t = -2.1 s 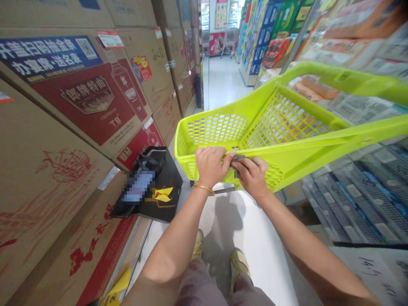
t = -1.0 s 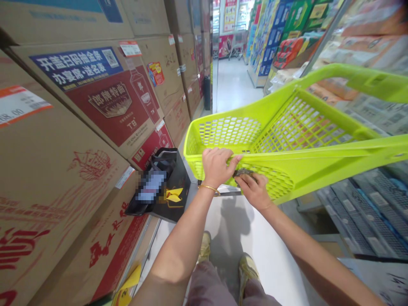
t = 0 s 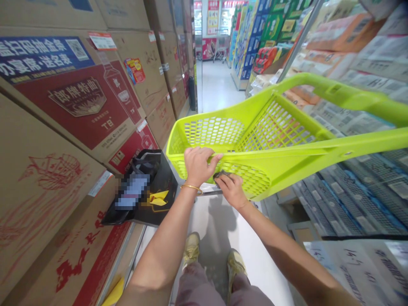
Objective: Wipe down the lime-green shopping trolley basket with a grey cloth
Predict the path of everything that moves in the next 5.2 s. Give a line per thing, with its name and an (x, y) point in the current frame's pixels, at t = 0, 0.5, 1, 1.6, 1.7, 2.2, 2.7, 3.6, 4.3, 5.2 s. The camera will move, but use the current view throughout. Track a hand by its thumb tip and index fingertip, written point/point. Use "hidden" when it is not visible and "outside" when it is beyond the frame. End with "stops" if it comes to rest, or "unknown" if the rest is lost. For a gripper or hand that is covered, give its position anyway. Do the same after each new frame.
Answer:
grey cloth: (221, 176) (227, 161) (232, 163) (239, 161) (238, 162) (237, 161) (236, 164) (239, 167) (257, 157) (257, 162)
left hand: (222, 155)/(212, 160) (221, 156)/(213, 159) (216, 153)/(211, 156) (238, 150)/(232, 150) (239, 149)/(232, 149) (240, 148)/(230, 149) (238, 148)/(229, 149) (236, 150)/(226, 150) (252, 146)/(247, 153) (254, 150)/(246, 149)
right hand: (219, 183)/(214, 180) (226, 166)/(219, 160) (233, 170)/(227, 165) (240, 164)/(233, 159) (238, 166)/(232, 162) (240, 165)/(234, 160) (237, 169)/(233, 165) (242, 172)/(236, 167) (262, 162)/(253, 156) (260, 165)/(254, 159)

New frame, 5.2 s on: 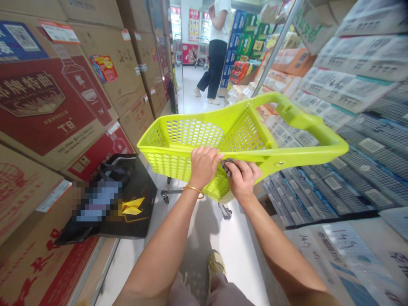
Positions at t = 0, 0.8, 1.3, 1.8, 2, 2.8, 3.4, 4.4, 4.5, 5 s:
grey cloth: (228, 166) (237, 157) (230, 169) (263, 175) (262, 176) (241, 185) (256, 170) (250, 174) (243, 183) (258, 167)
left hand: (224, 155)/(219, 154) (224, 157)/(216, 155) (223, 159)/(214, 157) (218, 164)/(210, 162) (228, 168)/(222, 155) (249, 164)/(244, 157) stops
right hand: (231, 169)/(225, 163) (238, 163)/(233, 157) (230, 175)/(223, 170) (269, 180)/(259, 170) (266, 181)/(257, 171) (244, 188)/(236, 185) (256, 174)/(252, 167) (251, 178)/(245, 174) (245, 186)/(237, 183) (256, 171)/(252, 166)

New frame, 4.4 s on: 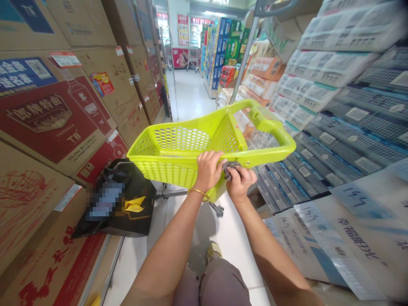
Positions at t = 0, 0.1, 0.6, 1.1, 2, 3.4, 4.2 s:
lime-green shopping trolley: (206, 146) (205, 147) (205, 147) (206, 149) (206, 150) (204, 152) (198, 159)
grey cloth: (230, 168) (226, 177) (234, 162) (231, 170) (236, 169) (285, 172) (257, 184)
left hand: (227, 161)/(224, 155) (227, 159)/(224, 155) (226, 160)/(224, 156) (229, 160)/(223, 158) (230, 164)/(240, 157) (225, 164)/(222, 170) (245, 180)/(240, 190)
right hand: (231, 172)/(226, 169) (228, 178)/(221, 177) (233, 165)/(230, 161) (233, 172)/(229, 167) (237, 172)/(235, 164) (279, 169)/(282, 158) (254, 181)/(254, 170)

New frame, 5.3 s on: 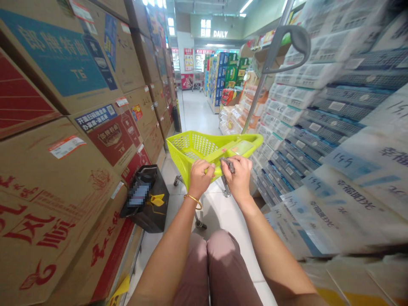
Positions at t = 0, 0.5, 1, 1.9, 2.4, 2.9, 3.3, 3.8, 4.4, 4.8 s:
grey cloth: (229, 166) (219, 170) (232, 163) (234, 157) (227, 161) (219, 160) (236, 156) (215, 160) (239, 154) (214, 160)
left hand: (212, 164)/(210, 176) (209, 165)/(206, 176) (207, 166)/(204, 177) (202, 167)/(198, 178) (205, 167)/(204, 173) (209, 166)/(206, 173) stops
right hand: (223, 163)/(224, 162) (214, 169)/(215, 166) (226, 162)/(227, 161) (229, 155)/(230, 155) (221, 161)/(224, 163) (214, 159)/(216, 161) (232, 154)/(234, 156) (212, 161)/(209, 154) (235, 152)/(235, 150) (212, 159)/(210, 157)

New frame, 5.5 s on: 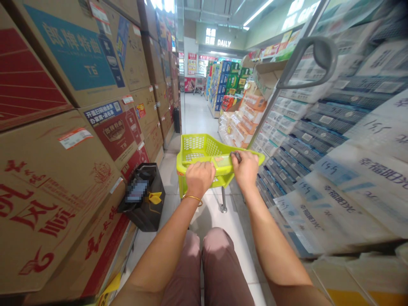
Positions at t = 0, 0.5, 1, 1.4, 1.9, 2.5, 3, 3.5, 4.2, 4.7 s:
lime-green shopping trolley: (209, 157) (209, 156) (209, 157) (208, 159) (207, 159) (206, 157) (206, 157) (202, 157) stops
grey cloth: (236, 157) (225, 160) (207, 161) (223, 161) (218, 161) (237, 160) (227, 162) (229, 163) (224, 163) (234, 162)
left hand: (212, 164)/(209, 171) (206, 163)/(203, 170) (203, 163)/(200, 170) (199, 161)/(195, 170) (198, 160)/(194, 170) (194, 159)/(189, 169) (223, 162)/(223, 154) (219, 164)/(221, 161) stops
right hand: (234, 155)/(233, 153) (221, 159)/(220, 156) (208, 162)/(207, 157) (221, 160)/(220, 157) (217, 161)/(216, 156) (234, 160)/(233, 158) (225, 161)/(224, 159) (226, 163)/(226, 159) (221, 163)/(220, 159) (232, 162)/(230, 159)

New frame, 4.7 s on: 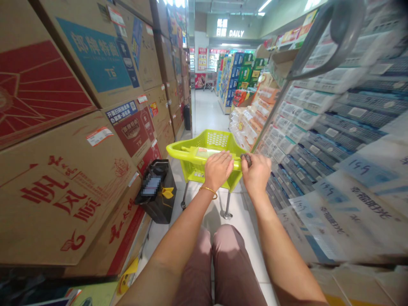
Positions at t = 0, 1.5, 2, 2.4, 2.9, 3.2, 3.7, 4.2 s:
lime-green shopping trolley: (212, 154) (212, 152) (213, 150) (214, 151) (216, 153) (217, 151) (221, 152) (219, 154)
grey cloth: (247, 159) (248, 158) (243, 157) (252, 155) (242, 160) (228, 163) (232, 166) (237, 164)
left hand: (232, 161)/(235, 157) (236, 162)/(237, 156) (235, 161)/(237, 156) (235, 161)/(237, 157) (223, 162)/(226, 160) (217, 158)/(219, 159) (223, 162)/(225, 165) (224, 163)/(221, 171)
right hand: (244, 158)/(242, 156) (245, 158)/(245, 154) (242, 156)/(241, 153) (247, 155)/(246, 153) (238, 160)/(238, 158) (226, 162)/(224, 159) (229, 165)/(225, 160) (237, 163)/(234, 159)

